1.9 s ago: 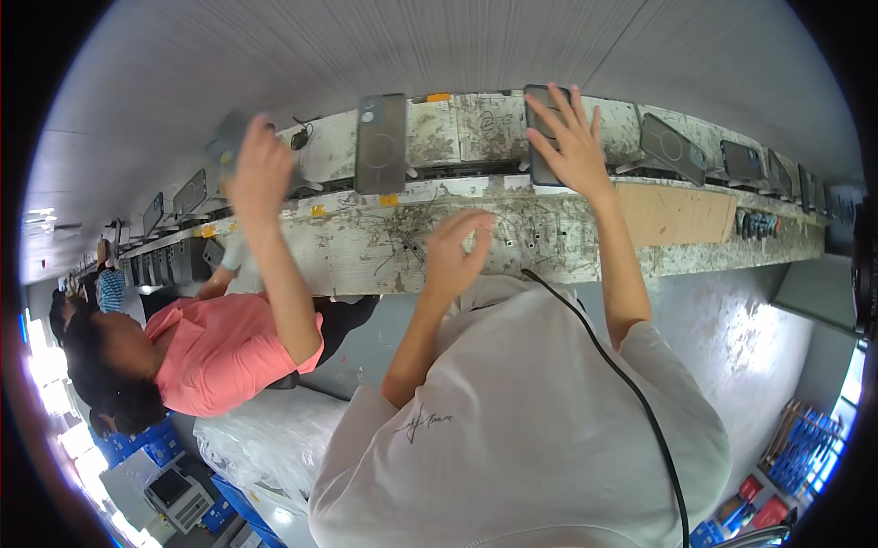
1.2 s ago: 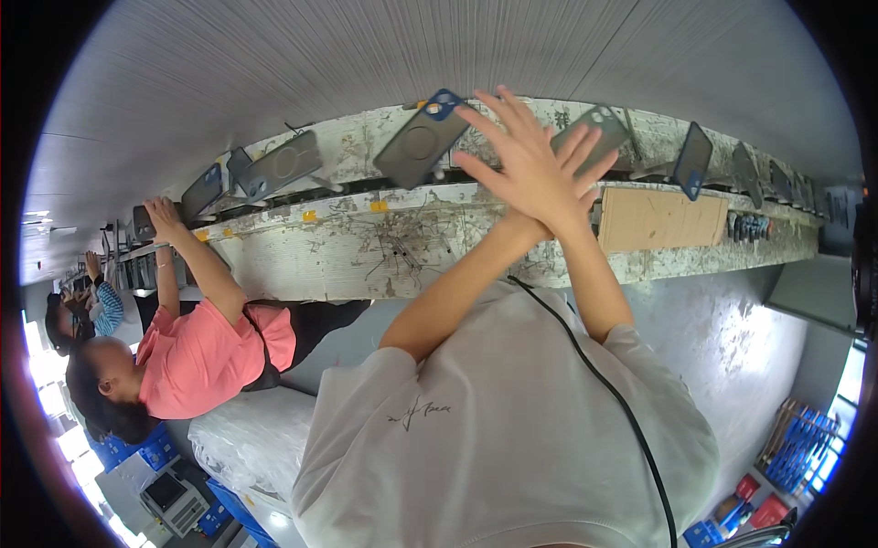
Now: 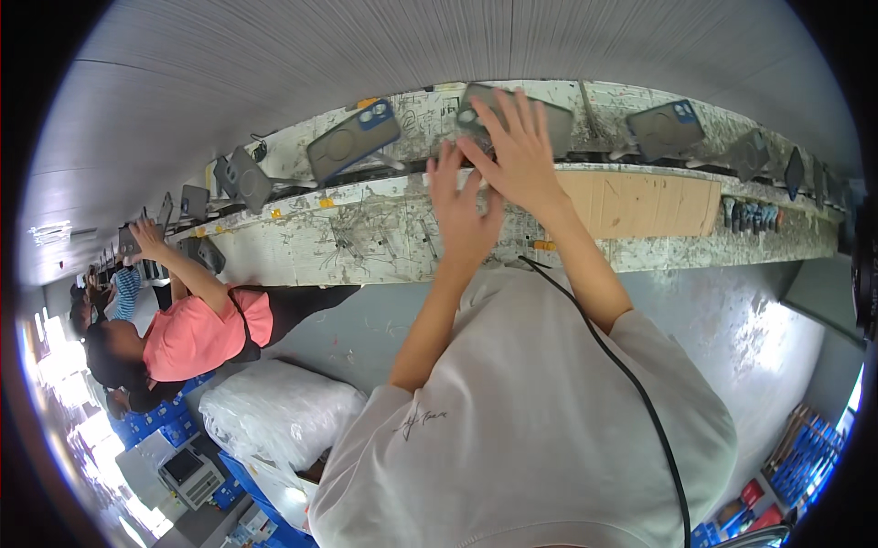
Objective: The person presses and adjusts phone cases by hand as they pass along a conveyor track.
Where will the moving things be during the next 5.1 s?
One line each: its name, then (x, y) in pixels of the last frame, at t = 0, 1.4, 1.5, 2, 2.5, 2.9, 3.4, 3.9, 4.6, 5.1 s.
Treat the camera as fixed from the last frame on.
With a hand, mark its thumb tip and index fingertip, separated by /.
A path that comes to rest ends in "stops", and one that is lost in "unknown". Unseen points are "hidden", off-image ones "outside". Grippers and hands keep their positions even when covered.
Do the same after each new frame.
grey-green phone case: (250, 178) (612, 121) (634, 121) (726, 142) hidden hidden hidden hidden hidden hidden
blue-edged phone case: hidden (464, 125) (492, 121) (637, 123) (637, 123) hidden hidden hidden hidden hidden
grey-green phone case: hidden (315, 148) (315, 148) (463, 121) (625, 122) (715, 139) hidden hidden hidden hidden
blue-edged phone case: hidden hidden hidden (324, 145) (482, 111) (598, 112) (598, 112) hidden hidden hidden
grey-green phone case: hidden hidden hidden (232, 186) (232, 186) (424, 141) (577, 126) (695, 135) hidden hidden
grey-green phone case: hidden hidden hidden hidden (229, 192) (229, 192) (430, 124) (585, 122) (585, 122) hidden
blue-edged phone case: hidden hidden hidden hidden hidden hidden (203, 200) (203, 200) (462, 130) (608, 126)
grey-green phone case: hidden hidden hidden hidden hidden hidden hidden (191, 215) (191, 215) (430, 117)
left hand: (497, 186)/(488, 156) (494, 140)/(408, 96) (528, 137)/(444, 87) (460, 212)/(455, 196) (516, 136)/(498, 97) (537, 270)/(547, 245) (474, 173)/(444, 99) (530, 222)/(527, 185) (340, 193)/(337, 178) (496, 129)/(481, 90)
right hand: (466, 142)/(473, 103) (598, 111)/(608, 77) (616, 106)/(633, 73) (452, 134)/(464, 93) (581, 115)/(594, 83) (408, 160)/(409, 112) (564, 148)/(577, 101) (391, 212)/(370, 177) (452, 140)/(451, 105) (422, 150)/(411, 118)

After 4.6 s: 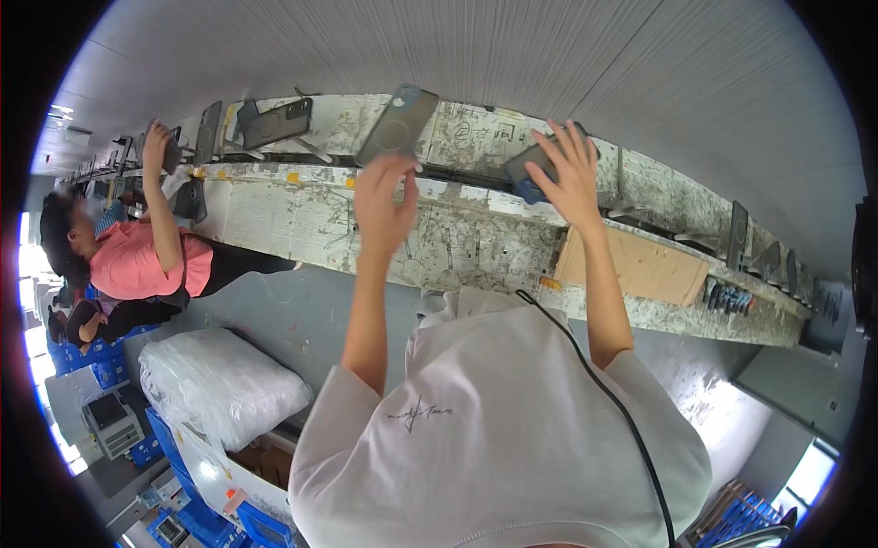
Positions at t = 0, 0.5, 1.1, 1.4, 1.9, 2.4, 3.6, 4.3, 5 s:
blue-edged phone case: (549, 162) (662, 198) (662, 198) hidden hidden hidden hidden hidden hidden
grey-green phone case: (397, 127) (546, 141) (673, 198) (673, 198) hidden hidden hidden hidden hidden
black-edged phone case: (277, 123) (277, 123) (561, 161) (618, 189) (711, 219) hidden hidden hidden hidden
grey-green phone case: hidden (266, 136) (401, 134) (500, 144) (630, 185) (630, 185) hidden hidden hidden
blue-edged phone case: hidden hidden (280, 127) (280, 127) (487, 133) (603, 168) hidden hidden hidden
grey-green phone case: hidden hidden (203, 141) (203, 141) (203, 141) (460, 142) (707, 228) hidden hidden
grey-green phone case: hidden hidden hidden hidden hidden hidden (338, 131) (564, 163) (684, 208)
grey phone case: hidden hidden hidden hidden hidden hidden (252, 134) (414, 129) (603, 171)
black-edged phone case: hidden hidden hidden hidden hidden hidden hidden (288, 131) (466, 145)
black-edged phone case: hidden hidden hidden hidden hidden hidden hidden (205, 138) (316, 128)
left hand: (407, 177)/(413, 161) (570, 170)/(568, 133) (439, 134)/(373, 110) (546, 162)/(474, 100) (430, 209)/(428, 197) (526, 171)/(490, 109) (490, 222)/(469, 168) (469, 149)/(408, 97) (358, 143)/(334, 125)
right hand: (527, 166)/(534, 135) (529, 167)/(527, 135) (529, 160)/(540, 132) (651, 158)/(644, 128) (475, 132)/(502, 104) (611, 151)/(618, 130) (368, 161)/(388, 105) (559, 164)/(599, 136) (455, 156)/(478, 126)

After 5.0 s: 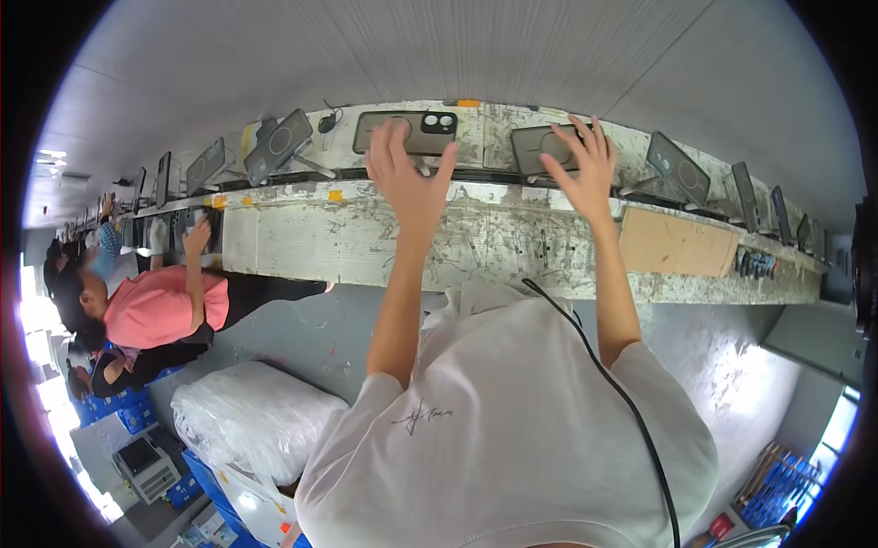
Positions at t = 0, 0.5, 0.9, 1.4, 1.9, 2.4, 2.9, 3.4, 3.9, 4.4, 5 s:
black-edged phone case: (556, 148) (672, 171) (672, 171) hidden hidden hidden hidden hidden hidden hidden hidden
black-edged phone case: (405, 133) (562, 145) (651, 164) (651, 164) hidden hidden hidden hidden hidden hidden hidden
grey-green phone case: (279, 145) (279, 145) (514, 141) (645, 161) (645, 161) hidden hidden hidden hidden hidden hidden
grey-green phone case: hidden (274, 150) (274, 150) (522, 142) (643, 164) (643, 164) hidden hidden hidden hidden hidden
black-edged phone case: hidden hidden (250, 154) (250, 154) (496, 138) (631, 157) (719, 190) hidden hidden hidden hidden
black-edged phone case: hidden hidden hidden (246, 152) (246, 152) (496, 125) (636, 161) (636, 161) hidden hidden hidden
grey-green phone case: hidden hidden hidden hidden (246, 156) (246, 156) (485, 132) (627, 159) (714, 185) hidden hidden
grey-green phone case: hidden hidden hidden hidden hidden (252, 154) (252, 154) (483, 134) (625, 159) (625, 159) hidden
black-edged phone case: hidden hidden hidden hidden hidden hidden (241, 152) (241, 152) (479, 129) (614, 151) (718, 188)
black-edged phone case: hidden hidden hidden hidden hidden hidden hidden (234, 159) (234, 159) (471, 124) (631, 161)
grey-green phone case: hidden hidden hidden hidden hidden hidden hidden hidden (235, 153) (235, 153) (492, 131)
left hand: (447, 149)/(415, 131) (562, 205)/(531, 153) (446, 204)/(443, 193) (545, 181)/(517, 107) (479, 234)/(475, 227) (537, 135)/(512, 94) (538, 286)/(537, 275) (533, 159)/(526, 123) (511, 239)/(520, 227) (507, 138)/(491, 102) (468, 238)/(474, 219)
right hand: (541, 158)/(557, 128) (500, 153)/(494, 131) (492, 153)/(505, 122) (566, 163)/(568, 132) (472, 153)/(494, 105) (606, 145)/(636, 120) (442, 149)/(467, 104) (586, 146)/(610, 119) (443, 145)/(438, 114) (593, 145)/(603, 114) (432, 151)/(465, 101)

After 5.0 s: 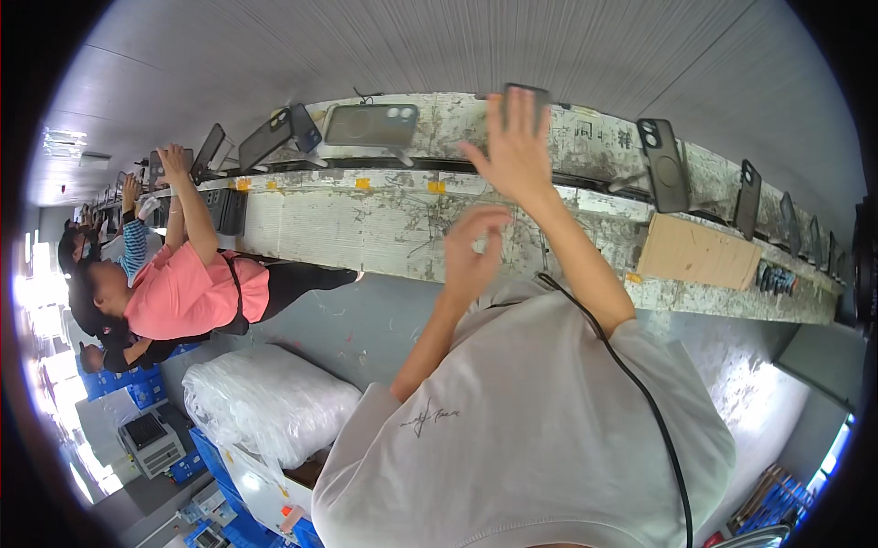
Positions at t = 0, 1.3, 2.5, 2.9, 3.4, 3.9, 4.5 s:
grey-green phone case: (524, 126) (771, 210) hidden hidden hidden hidden hidden
black-edged phone case: (266, 138) (600, 144) (783, 211) hidden hidden hidden hidden
black-edged phone case: hidden (440, 116) (729, 187) (729, 187) hidden hidden hidden
grey-green phone case: hidden (314, 127) (635, 156) (717, 181) (717, 181) hidden hidden
grey-green phone case: hidden (232, 145) (486, 131) (605, 152) (605, 152) hidden hidden
black-edged phone case: hidden hidden (334, 128) (334, 128) (597, 141) (706, 168) (706, 168)
black-edged phone case: hidden hidden hidden (307, 131) (442, 120) (579, 131) (716, 181)
grey-green phone case: hidden hidden hidden hidden (312, 126) (312, 126) (608, 149)
black-edged phone case: hidden hidden hidden hidden hidden (296, 129) (454, 113)
left hand: (495, 233)/(503, 215) (456, 130)/(449, 108) (507, 168)/(506, 95) (541, 198)/(543, 178) (468, 121)/(466, 107) (581, 188)/(584, 155) (479, 145)/(460, 97)
right hand: (462, 143)/(497, 95) (553, 160)/(580, 123) (608, 161)/(627, 128) (479, 162)/(492, 112) (560, 145)/(593, 120) (557, 147)/(569, 108) (589, 156)/(602, 124)

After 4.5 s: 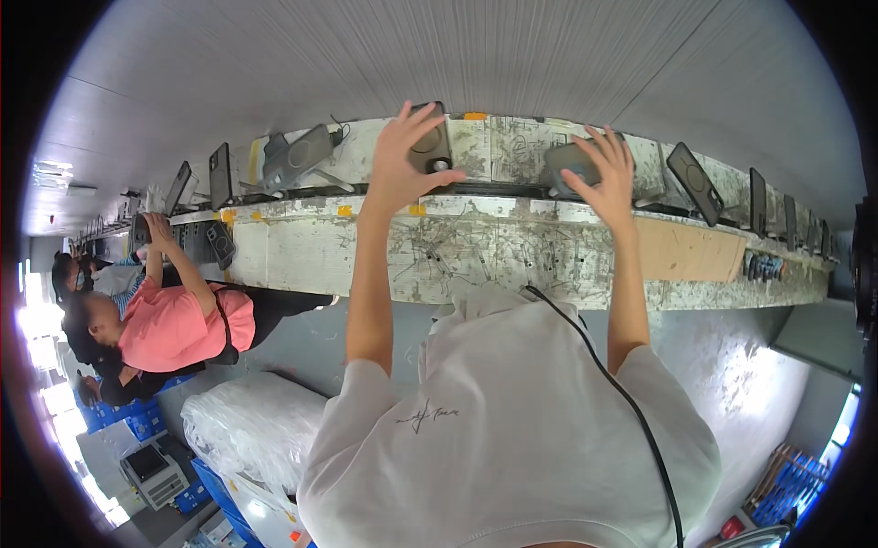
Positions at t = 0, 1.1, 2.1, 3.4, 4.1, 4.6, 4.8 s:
grey-green phone case: (583, 164) (760, 209) hidden hidden hidden hidden hidden
black-edged phone case: (429, 141) (701, 182) hidden hidden hidden hidden hidden
grey-green phone case: (298, 156) (591, 163) (755, 198) hidden hidden hidden hidden
black-edged phone case: (219, 175) (446, 149) (693, 177) hidden hidden hidden hidden
black-edged phone case: hidden (305, 156) (581, 158) (766, 208) hidden hidden hidden
grey-green phone case: hidden hidden (428, 152) (723, 194) hidden hidden hidden
grey-green phone case: hidden hidden (299, 160) (637, 168) hidden hidden hidden
black-edged phone case: hidden hidden (215, 177) (501, 147) (674, 172) (674, 172) hidden
grey-green phone case: hidden hidden hidden (353, 156) (551, 158) (671, 176) (671, 176)
grey-green phone case: hidden hidden hidden (248, 175) (402, 150) (553, 156) (608, 165)
black-edged phone case: hidden hidden hidden hidden (278, 169) (278, 169) (456, 155)
left hand: (457, 168)/(436, 122) (470, 163)/(444, 111) (465, 173)/(439, 119) (550, 168)/(513, 123) (441, 170)/(416, 135) (552, 222)/(539, 162) (524, 272)/(527, 249)
right hand: (566, 170)/(577, 137) (580, 164)/(593, 133) (575, 159)/(576, 132) (589, 142)/(604, 111) (526, 168)/(537, 139) (468, 192)/(455, 152) (433, 187)/(423, 153)

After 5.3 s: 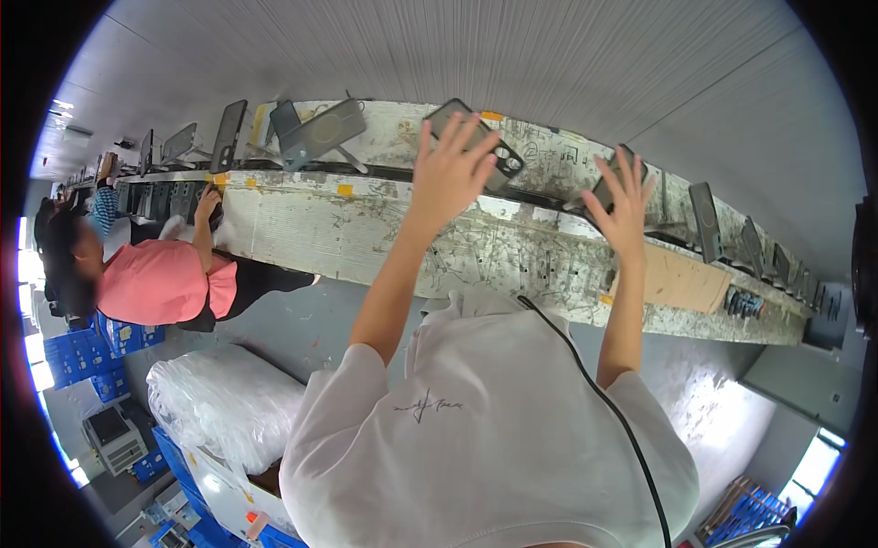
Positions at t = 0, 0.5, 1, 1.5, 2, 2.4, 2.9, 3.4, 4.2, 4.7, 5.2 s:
black-edged phone case: (617, 185) (700, 222) hidden hidden hidden hidden hidden hidden hidden hidden hidden
black-edged phone case: (473, 141) (610, 179) (610, 179) hidden hidden hidden hidden hidden hidden hidden hidden
grey-green phone case: (324, 133) (457, 147) (601, 182) (693, 214) hidden hidden hidden hidden hidden hidden hidden
black-edged phone case: (229, 136) (229, 136) (457, 137) (596, 172) (596, 172) hidden hidden hidden hidden hidden hidden
grey-green phone case: hidden (229, 135) (229, 135) (229, 135) (592, 174) (673, 206) (673, 206) hidden hidden hidden hidden
black-edged phone case: hidden hidden hidden (306, 130) (445, 139) (557, 163) (671, 205) (671, 205) hidden hidden hidden
grey-green phone case: hidden hidden hidden hidden (302, 132) (302, 132) (556, 162) (676, 211) hidden hidden hidden
grey-green phone case: hidden hidden hidden hidden hidden (279, 131) (279, 131) (550, 161) (707, 218) hidden hidden
black-edged phone case: hidden hidden hidden hidden hidden hidden (282, 126) (282, 126) (618, 186) (705, 218) (705, 218)
black-edged phone case: hidden hidden hidden hidden hidden hidden hidden (276, 129) (473, 141) (611, 179) (611, 179)
grey-green phone case: hidden hidden hidden hidden hidden hidden hidden hidden (325, 134) (452, 138) (599, 171)
grey-green phone case: hidden hidden hidden hidden hidden hidden hidden hidden (236, 132) (236, 132) (457, 140)
left hand: (496, 163)/(493, 136) (530, 260)/(537, 235) (480, 156)/(471, 103) (544, 230)/(544, 199) (473, 170)/(454, 127) (575, 207)/(568, 149) (448, 187)/(444, 161) (567, 213)/(585, 172) (519, 158)/(506, 131) (543, 266)/(553, 238) (494, 170)/(493, 135)
right hand: (580, 195)/(592, 163) (443, 179)/(445, 138) (578, 192)/(584, 160) (471, 187)/(473, 153) (556, 175)/(574, 147) (561, 175)/(569, 143) (532, 167)/(550, 140) (622, 187)/(633, 157) (586, 205)/(599, 171) (443, 173)/(439, 137) (586, 183)/(590, 148)

